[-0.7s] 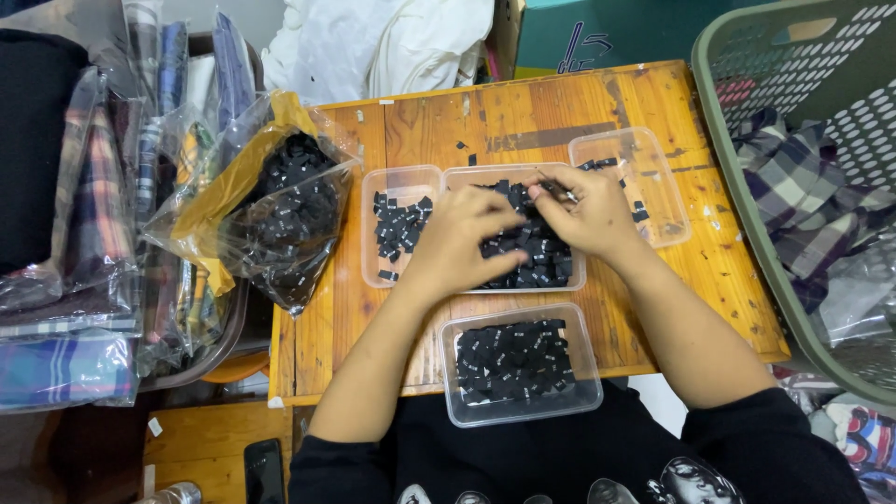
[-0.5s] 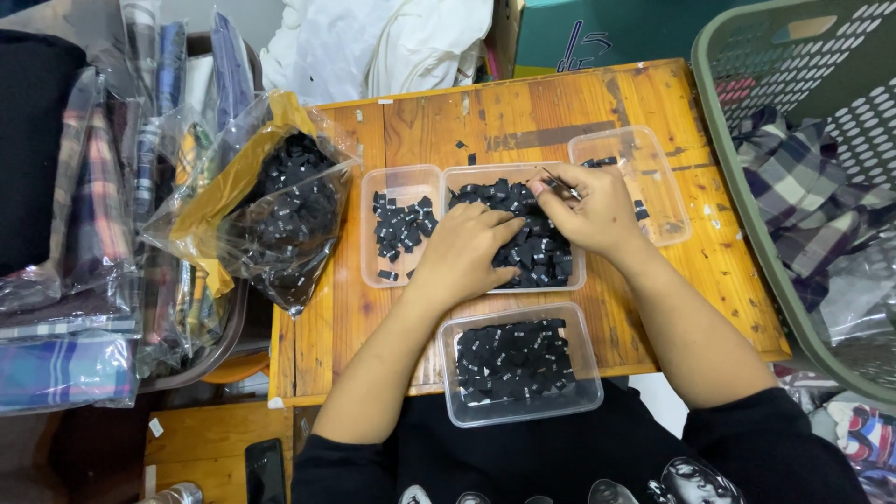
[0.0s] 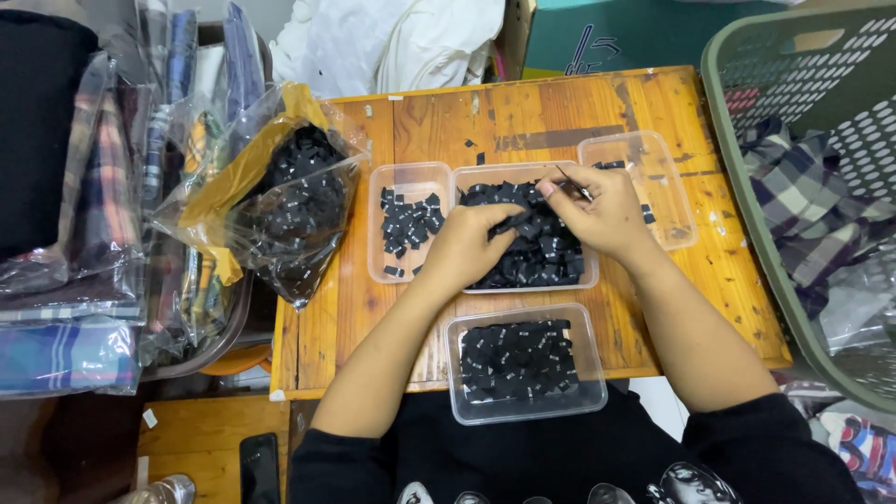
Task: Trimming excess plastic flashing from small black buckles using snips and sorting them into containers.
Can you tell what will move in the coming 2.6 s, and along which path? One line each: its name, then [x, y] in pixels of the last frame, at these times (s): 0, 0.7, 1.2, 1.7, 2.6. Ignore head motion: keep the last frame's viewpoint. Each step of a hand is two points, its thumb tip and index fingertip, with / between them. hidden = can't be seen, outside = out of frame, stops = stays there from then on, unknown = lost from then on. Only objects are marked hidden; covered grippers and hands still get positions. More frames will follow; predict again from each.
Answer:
left hand: [517, 233]/[530, 208] [510, 223]/[524, 184] [500, 228]/[529, 200] [514, 223]/[527, 198] [535, 236]/[541, 205]
right hand: [545, 185]/[539, 184] [549, 196]/[548, 194] [543, 192]/[544, 186] [536, 227]/[535, 208] [534, 203]/[535, 199]

